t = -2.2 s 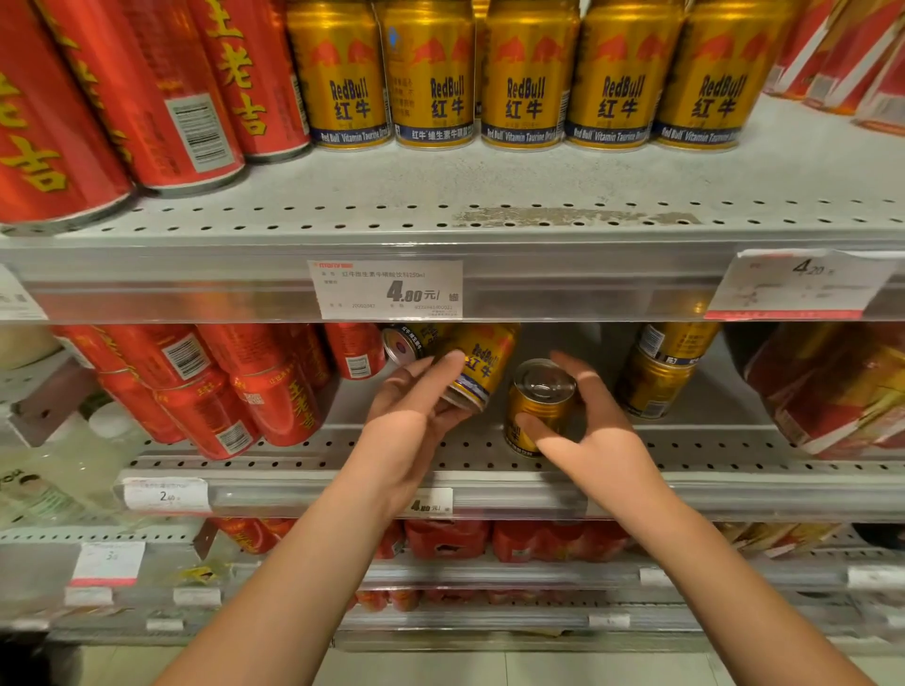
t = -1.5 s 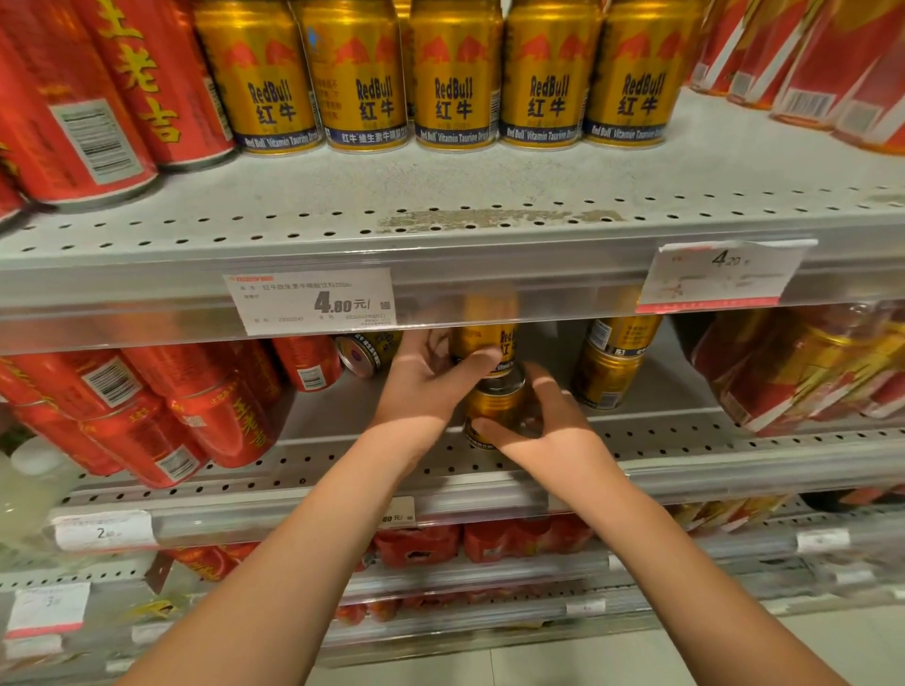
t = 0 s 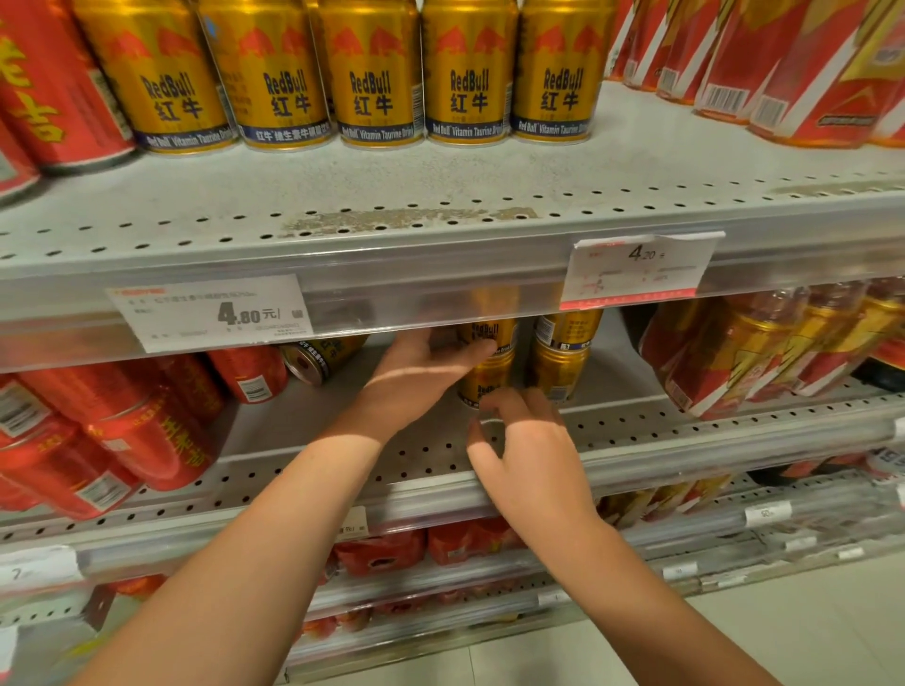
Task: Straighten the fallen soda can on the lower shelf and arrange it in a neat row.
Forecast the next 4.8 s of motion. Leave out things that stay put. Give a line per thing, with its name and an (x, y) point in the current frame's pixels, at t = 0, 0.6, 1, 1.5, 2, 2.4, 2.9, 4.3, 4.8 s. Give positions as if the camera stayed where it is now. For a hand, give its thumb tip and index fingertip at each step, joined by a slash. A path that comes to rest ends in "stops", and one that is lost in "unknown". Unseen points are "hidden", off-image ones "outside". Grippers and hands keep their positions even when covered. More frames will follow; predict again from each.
gold Red Bull can: (321, 356) (364, 350) (367, 363) (396, 374) (429, 367) (452, 362) (495, 352) (510, 349) (510, 349)
left hand: (493, 345)/(476, 317) (357, 372)/(351, 331) (366, 403)/(353, 328) (414, 380)/(387, 348) (435, 397)/(416, 346) (473, 386)/(450, 339) (516, 376)/(490, 327) (355, 291)/(326, 257) (372, 296)/(329, 269)
right hand: (475, 429)/(481, 405) (417, 435)/(417, 413) (427, 434)/(425, 414) (435, 435)/(431, 404) (456, 427)/(455, 395) (538, 397)/(564, 391) (568, 388)/(566, 366) (371, 302)/(384, 274) (382, 316)/(395, 290)

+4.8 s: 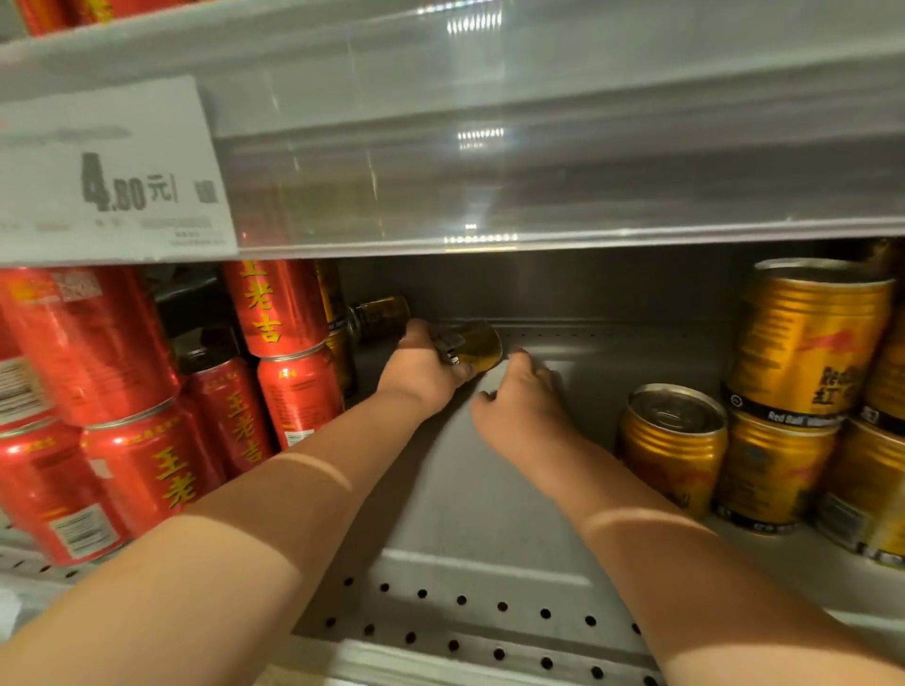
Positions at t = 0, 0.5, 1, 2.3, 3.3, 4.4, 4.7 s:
gold Red Bull can: (471, 348) (493, 422) (559, 398) (707, 371) (677, 349) stops
left hand: (475, 365)/(433, 330) (514, 453)/(463, 412) (566, 378)/(548, 371) (717, 396)/(702, 334) (582, 485)/(623, 455) (359, 402)/(367, 409) (337, 408)/(345, 415)
right hand: (480, 387)/(504, 360) (499, 470)/(503, 439) (549, 493)/(567, 453) (652, 544)/(642, 507) (605, 487)/(594, 405) (397, 355)/(408, 310) (389, 341)/(391, 296)

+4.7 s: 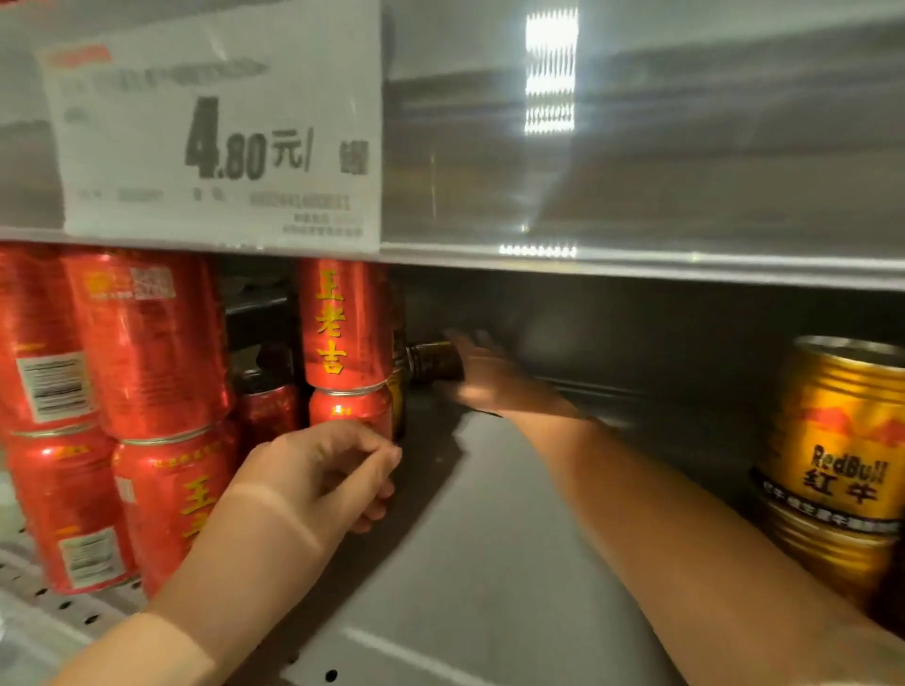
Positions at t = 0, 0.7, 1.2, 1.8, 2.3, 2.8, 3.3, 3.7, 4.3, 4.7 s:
gold Red Bull can: (820, 553) (820, 553) (820, 553) (820, 553) (820, 553) (820, 553) (823, 599) (663, 643) (405, 569) (432, 539)
gold Red Bull can: (840, 431) (840, 431) (840, 431) (840, 431) (840, 431) (840, 431) (872, 518) (692, 505) (403, 452) (433, 447)
gold Red Bull can: (433, 361) (430, 362) (497, 403) (504, 535) (488, 469) (497, 477) stops
left hand: (387, 459)/(395, 469) (406, 456)/(405, 491) (406, 484)/(412, 487) (524, 606)/(502, 482) (504, 519)/(468, 451) (547, 507)/(485, 462) (881, 579)/(776, 488) (703, 626)/(627, 521) (396, 504)/(402, 431) (439, 454)/(419, 416)
right hand: (442, 388)/(450, 341) (426, 373)/(444, 340) (483, 413)/(504, 401) (477, 496)/(515, 440) (570, 655)/(573, 584) outside/(839, 657) outside outside/(819, 648) (385, 569)/(459, 519) (422, 539)/(484, 499)

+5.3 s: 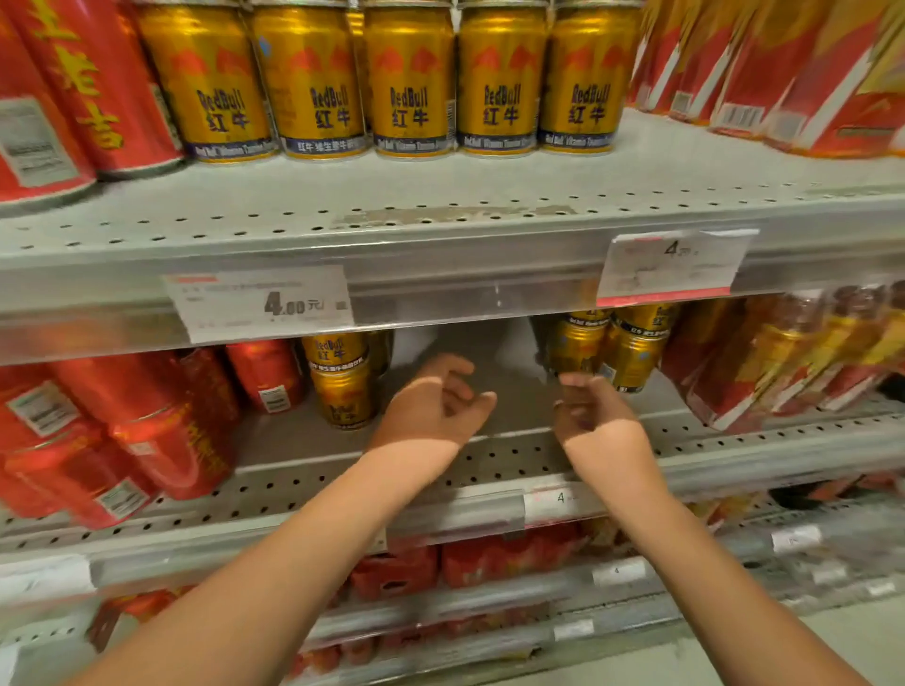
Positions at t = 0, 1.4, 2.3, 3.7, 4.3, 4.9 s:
gold Red Bull can: (588, 318) (565, 342) (430, 346) (404, 346) stops
gold Red Bull can: (575, 349) (561, 390) (434, 395) (409, 389) stops
gold Red Bull can: (643, 321) (643, 321) (643, 321) (643, 321) (631, 329) (604, 333)
gold Red Bull can: (628, 361) (628, 361) (628, 361) (628, 361) (621, 379) (597, 388)
left hand: (491, 396)/(477, 374) (585, 333)/(550, 305) (363, 406)/(329, 373) (597, 347)/(574, 323) (670, 345)/(638, 317) (650, 345)/(595, 308)
right hand: (560, 411)/(557, 382) (548, 399)/(557, 351) (429, 404)/(451, 353) (631, 401)/(654, 368) (613, 395)/(626, 349) (594, 400)/(598, 359)

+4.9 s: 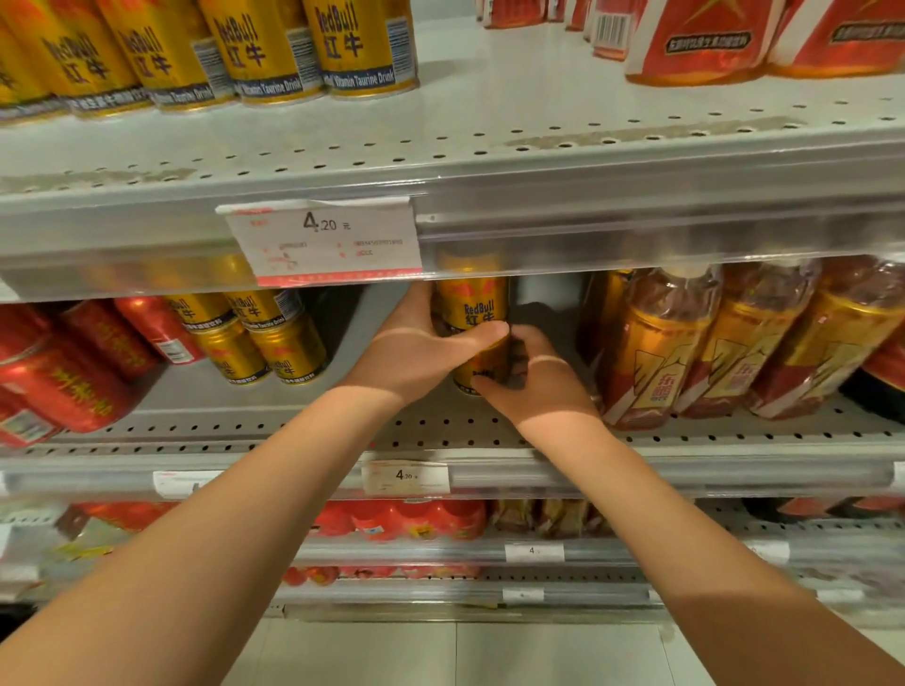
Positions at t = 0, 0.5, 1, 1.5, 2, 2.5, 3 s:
gold Red Bull can: (472, 307) (466, 305) (463, 305) (409, 306) (363, 310) (353, 310) (354, 305)
gold Red Bull can: (481, 365) (474, 355) (470, 354) (419, 353) (378, 353) (369, 355) (369, 350)
gold Red Bull can: (202, 311) (202, 311) (202, 311) (202, 311) (232, 316) stops
left hand: (506, 324)/(468, 278) (470, 341)/(449, 300) (461, 342)/(443, 307) (176, 341)/(200, 376) (240, 366)/(234, 334) (241, 379)/(235, 338) (244, 374)/(227, 343)
right hand: (473, 378)/(495, 334) (455, 369)/(481, 322) (452, 365)/(475, 317) (396, 363)/(428, 318) (344, 361)/(390, 338) (335, 374)/(384, 338) (344, 371)/(381, 335)

